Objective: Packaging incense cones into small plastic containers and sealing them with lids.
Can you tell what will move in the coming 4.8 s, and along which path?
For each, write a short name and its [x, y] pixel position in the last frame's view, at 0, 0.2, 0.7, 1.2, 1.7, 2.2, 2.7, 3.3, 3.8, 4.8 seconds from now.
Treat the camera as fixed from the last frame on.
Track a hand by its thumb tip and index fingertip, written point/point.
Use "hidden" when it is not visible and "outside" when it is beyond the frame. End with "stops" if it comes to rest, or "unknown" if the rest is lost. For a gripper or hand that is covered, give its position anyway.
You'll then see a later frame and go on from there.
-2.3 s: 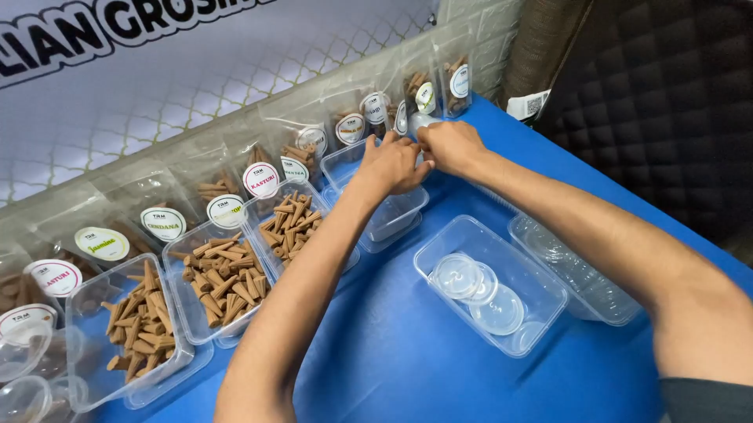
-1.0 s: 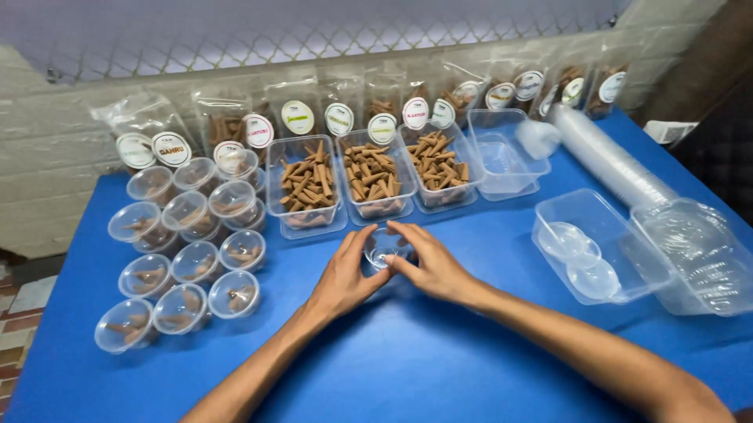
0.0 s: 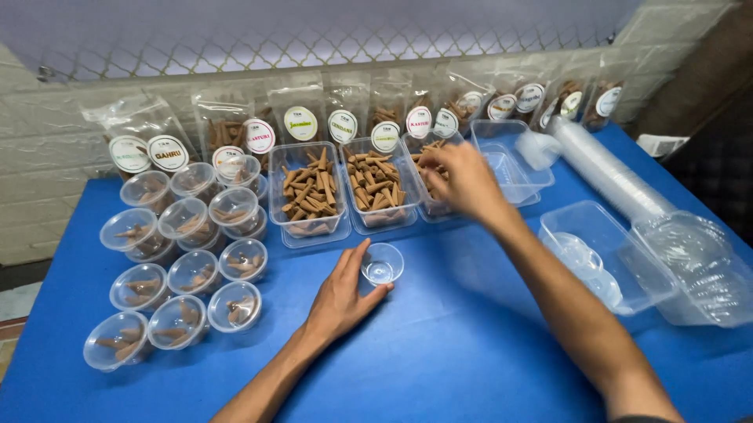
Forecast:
brown incense cone: hidden hidden hidden [380, 244] [373, 260] stops
brown incense cone: hidden hidden hidden hidden hidden hidden hidden hidden [398, 181] [378, 258]
right hand: [423, 175]/[423, 165] [431, 171]/[433, 165] [426, 169]/[432, 163] [385, 250]/[381, 242] [377, 264]/[376, 254] [376, 267]/[377, 260] [431, 161]/[426, 157] [420, 149]/[421, 151] [401, 181]/[396, 174] [382, 257]/[381, 251]

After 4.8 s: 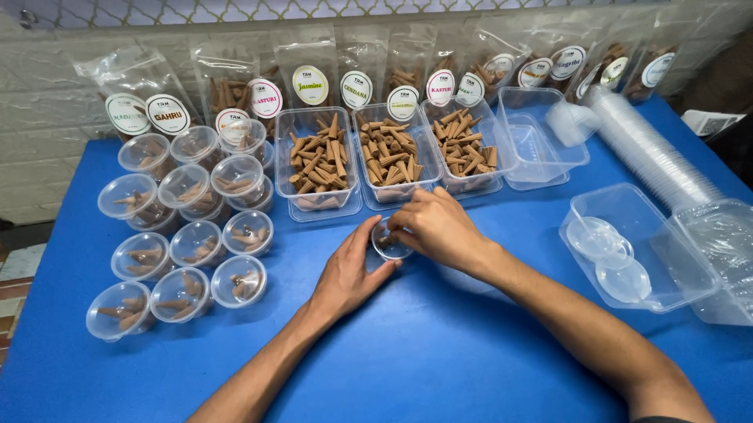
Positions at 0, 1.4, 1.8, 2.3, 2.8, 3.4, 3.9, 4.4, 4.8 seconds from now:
brown incense cone: hidden hidden hidden [408, 223] [402, 239] stops
right hand: [396, 236]/[395, 230] [466, 129]/[469, 134] [459, 125]/[465, 124] [410, 218]/[409, 216] [407, 234]/[408, 231] [408, 237]/[410, 233] [476, 141]/[478, 140] [476, 139]/[478, 141] [433, 163]/[434, 157]

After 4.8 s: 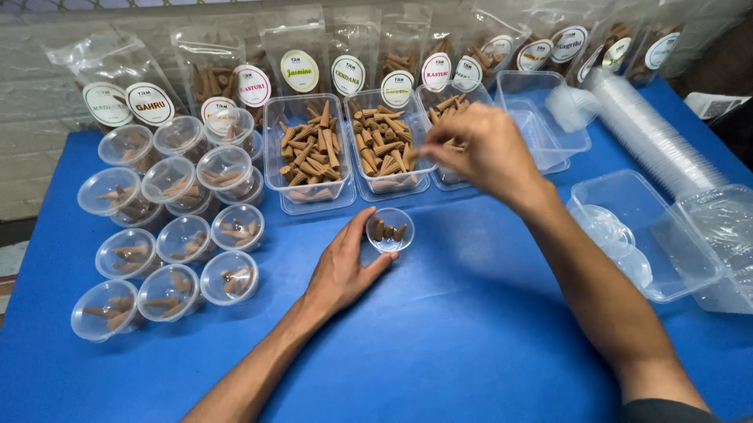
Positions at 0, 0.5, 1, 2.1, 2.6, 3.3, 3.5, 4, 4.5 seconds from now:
brown incense cone: [413, 156] [397, 241] [395, 242] [399, 243] [399, 243] hidden hidden hidden hidden
brown incense cone: hidden hidden hidden hidden [442, 107] [386, 240] stops
right hand: [429, 153]/[430, 147] [405, 237]/[407, 235] [404, 238]/[403, 236] [453, 109]/[456, 110] [452, 107]/[449, 101] [395, 242]/[392, 236] [394, 242]/[393, 237] [398, 231]/[394, 227] [397, 256]/[396, 199]

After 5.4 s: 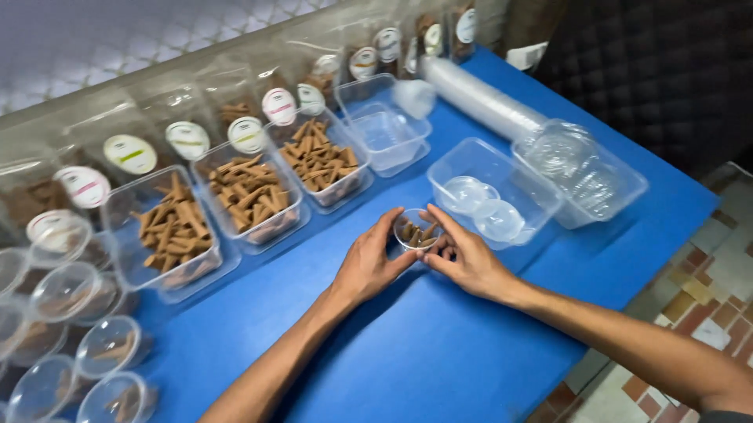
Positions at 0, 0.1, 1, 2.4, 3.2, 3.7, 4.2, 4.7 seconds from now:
small clear plastic cup: [416, 230] [432, 229] [433, 231] [431, 229] [262, 282] [244, 291] stops
round clear plastic lid: [464, 194] [464, 194] [464, 194] [474, 195] [297, 260] [277, 265] [264, 289] [276, 306]
left hand: [420, 256]/[403, 208] [433, 253]/[420, 205] [436, 258]/[420, 210] [435, 254]/[419, 207] [279, 305]/[245, 263] [266, 313]/[211, 271] [230, 295]/[233, 290] [238, 302]/[254, 305]
right hand: [427, 258]/[428, 204] [440, 258]/[446, 202] [494, 215]/[473, 189] [475, 173]/[470, 170] [308, 248]/[296, 241] [293, 256]/[284, 245] [282, 276]/[279, 272] [268, 281]/[269, 297]

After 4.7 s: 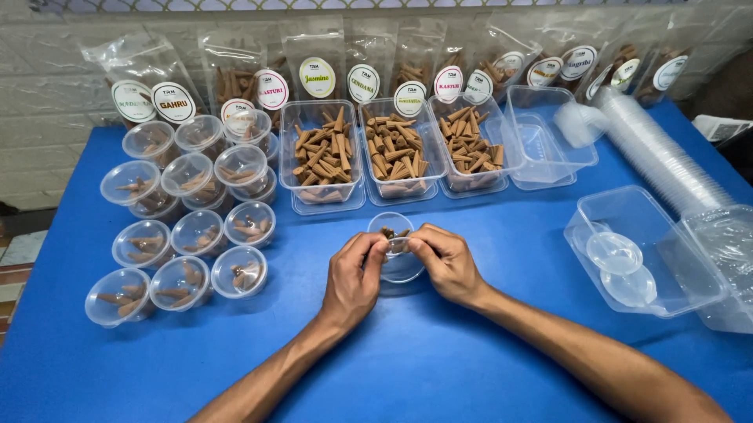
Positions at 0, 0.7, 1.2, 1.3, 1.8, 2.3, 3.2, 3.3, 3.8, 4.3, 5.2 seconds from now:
left hand: [382, 240]/[389, 250] [392, 250]/[397, 258] [385, 241]/[388, 250] [382, 241]/[387, 255] [390, 250]/[389, 269] [383, 245]/[384, 264] [384, 242]/[382, 264] [385, 247]/[383, 269] [388, 247]/[387, 270] [387, 248]/[384, 272] [396, 254]/[385, 274]

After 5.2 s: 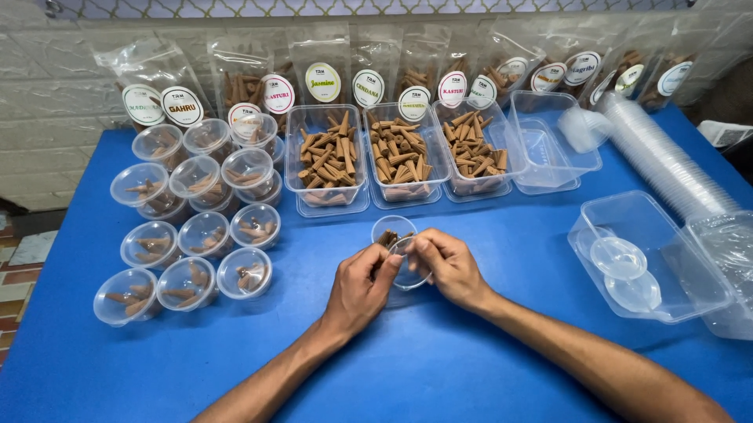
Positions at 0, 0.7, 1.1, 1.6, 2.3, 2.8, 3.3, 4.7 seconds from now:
round clear plastic lid: [407, 263] [408, 277] [445, 212] [422, 213] [402, 232] [395, 240] stops
left hand: [399, 256]/[388, 276] [400, 257]/[390, 281] [408, 268]/[374, 209] [407, 269]/[379, 212] [405, 268]/[386, 216] [401, 266]/[384, 224] [403, 264]/[382, 223] [390, 252]/[376, 215]
right hand: [417, 237]/[407, 255] [409, 246]/[404, 268] [467, 199]/[458, 199] [426, 217]/[423, 206] [406, 241]/[396, 228] [400, 255]/[391, 237] [404, 259]/[390, 237] [406, 249]/[394, 222]

